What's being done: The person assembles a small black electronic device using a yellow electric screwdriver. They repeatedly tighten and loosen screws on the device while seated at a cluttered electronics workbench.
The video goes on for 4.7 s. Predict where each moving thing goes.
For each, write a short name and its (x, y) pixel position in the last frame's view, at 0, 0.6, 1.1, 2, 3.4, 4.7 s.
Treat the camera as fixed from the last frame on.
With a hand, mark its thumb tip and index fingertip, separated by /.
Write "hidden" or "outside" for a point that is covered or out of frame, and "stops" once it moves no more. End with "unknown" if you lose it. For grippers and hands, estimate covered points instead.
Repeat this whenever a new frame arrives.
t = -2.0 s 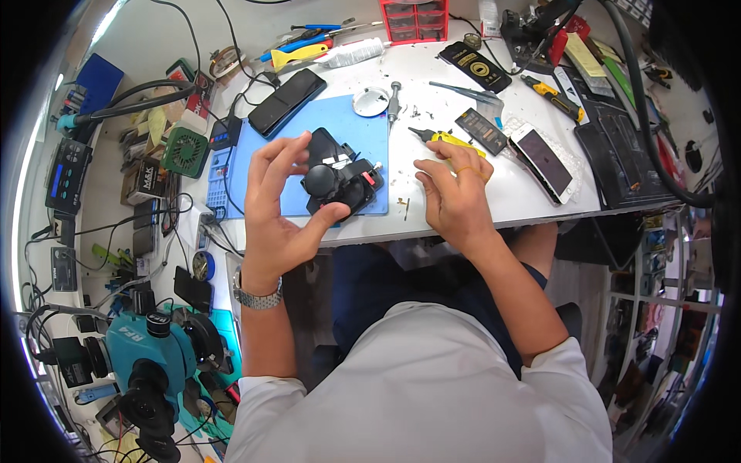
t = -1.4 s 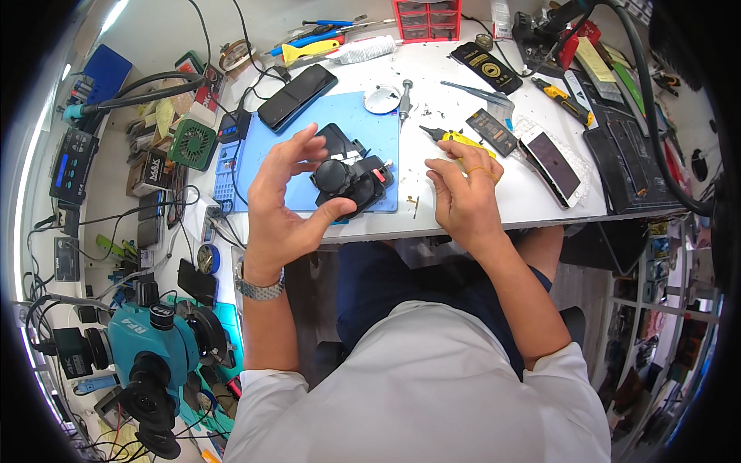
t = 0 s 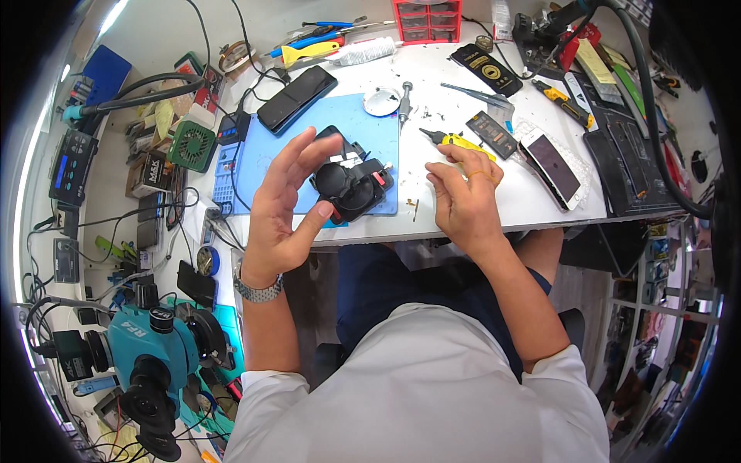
yellow needle-tip bottle: (464, 145) (464, 145) (464, 145) (464, 145) hidden (461, 182)
left hand: (329, 206)/(309, 130) (346, 210)/(333, 186) (341, 204)/(334, 187) (339, 205)/(331, 182) (336, 206)/(326, 184) (316, 203)/(310, 181)
right hand: (434, 182)/(430, 168) (375, 179)/(361, 159) (366, 188)/(349, 162) (358, 195)/(354, 157) (413, 162)/(396, 152) (461, 199)/(472, 168)

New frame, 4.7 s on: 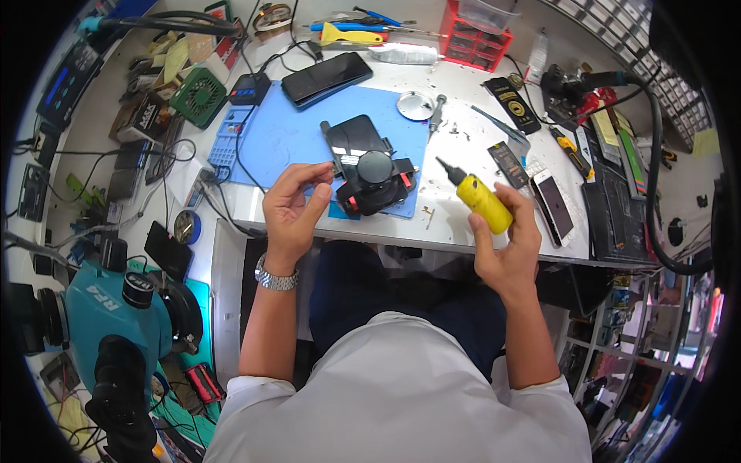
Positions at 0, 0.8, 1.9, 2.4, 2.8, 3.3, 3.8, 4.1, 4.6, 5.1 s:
black knob clamp fixture with phone: (369, 174) (368, 175) (376, 156) (381, 155) (389, 160) (391, 160) (392, 161) (391, 162) (403, 172) (407, 176)
yellow needle-tip bottle: (480, 201) (490, 211) (504, 217) (504, 221) (493, 235) (487, 233) (494, 232) (501, 227) (502, 199) (508, 199)
left hand: (330, 189)/(329, 165) (343, 204)/(335, 183) (346, 172)/(337, 167) (358, 174)/(346, 168) (375, 184)/(359, 175) (384, 186)/(367, 179) (385, 187)/(368, 181) (380, 191)/(365, 184) (402, 183)/(374, 137) (404, 165)/(394, 132)
right hand: (474, 218)/(491, 191) (476, 224)/(499, 209) (471, 218)/(492, 202) (470, 224)/(490, 206) (458, 242)/(481, 220) (456, 238)/(478, 216) (460, 237)/(482, 213) (478, 230)/(499, 210) (477, 204)/(500, 187) (477, 202)/(499, 188)

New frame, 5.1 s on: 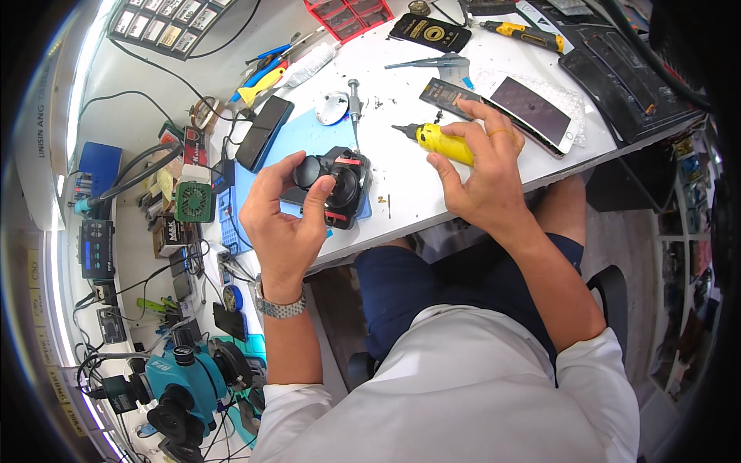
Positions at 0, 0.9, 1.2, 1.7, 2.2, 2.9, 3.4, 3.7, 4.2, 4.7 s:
left hand: (326, 178)/(301, 157) (326, 180)/(304, 155) (325, 183)/(306, 150) (329, 183)/(306, 155) (326, 186)/(310, 154) (327, 182)/(307, 155) (323, 186)/(308, 154) (300, 187)/(265, 151) (182, 300)/(213, 331) (211, 409)/(225, 372)

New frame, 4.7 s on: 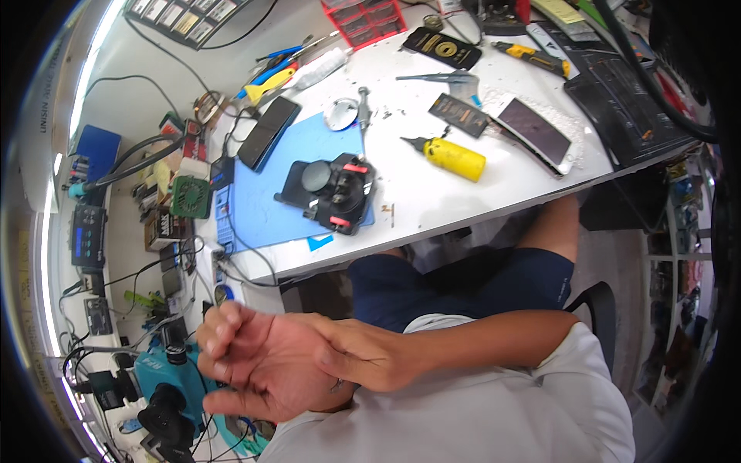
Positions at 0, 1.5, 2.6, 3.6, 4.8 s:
yellow needle-tip bottle: (452, 157) (445, 156) (442, 156) (412, 228) (388, 243)
left hand: (207, 411)/(226, 373) (330, 186)/(297, 165) (341, 189)/(303, 154) (292, 223)/(268, 215) (292, 223)/(270, 212)
right hand: (314, 352)/(280, 336) (435, 166)/(438, 141) (441, 169)/(441, 141) (414, 238)/(416, 207) (402, 250)/(389, 229)

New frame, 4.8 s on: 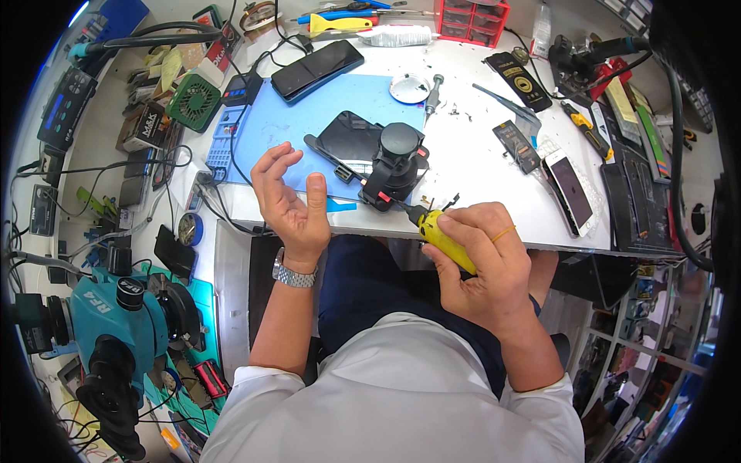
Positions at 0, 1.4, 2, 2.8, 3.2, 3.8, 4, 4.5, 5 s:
black knob clamp fixture with phone: (381, 161) (391, 163) (392, 163) (396, 163) (394, 163) (397, 164) (385, 157) (364, 151) (367, 152)
yellow needle-tip bottle: (447, 238) (490, 169) (491, 168) (491, 166) (492, 166) (492, 167) (493, 165) (494, 175) (494, 175)
left hand: (319, 174)/(298, 152) (398, 161)/(388, 121) (399, 165)/(384, 98) (399, 165)/(389, 95) (402, 165)/(380, 92) (401, 167)/(380, 90) (401, 203)/(343, 129) (378, 198)/(347, 167) (379, 199)/(351, 176)
right hand: (438, 247)/(444, 224) (478, 178)/(497, 157) (480, 176)/(497, 158) (481, 175)/(498, 158) (482, 175)/(500, 158) (484, 176)/(500, 158) (490, 171)/(505, 152) (390, 151)/(369, 115) (393, 145)/(397, 109)

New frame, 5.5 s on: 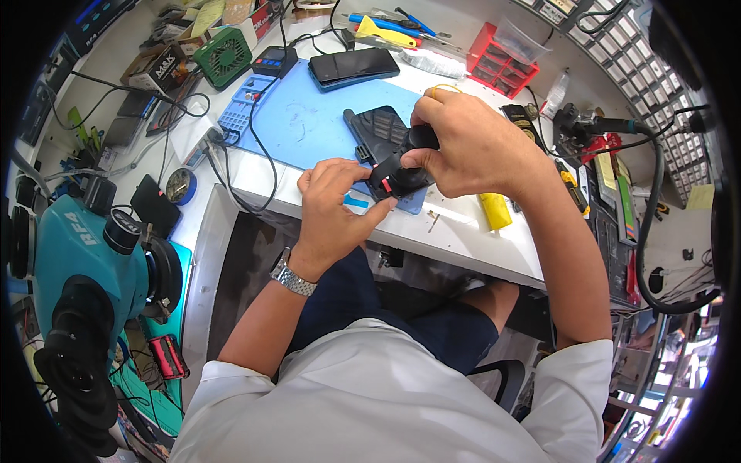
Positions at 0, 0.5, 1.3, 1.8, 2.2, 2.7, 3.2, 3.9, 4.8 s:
left hand: (387, 205)/(367, 177) (387, 205)/(367, 176) (387, 205)/(368, 176) (388, 205)/(368, 177) (386, 208)/(366, 166) (358, 267)/(350, 250) (334, 221)/(332, 204) (315, 235)/(302, 218) (332, 213)/(328, 200)
right hand: (418, 159)/(424, 128) (423, 161)/(424, 129) (422, 163)/(422, 128) (416, 161)/(423, 129) (485, 163)/(502, 146) (480, 305)/(480, 308) (456, 308)/(488, 295) (476, 290)/(511, 285) (484, 290)/(506, 284)

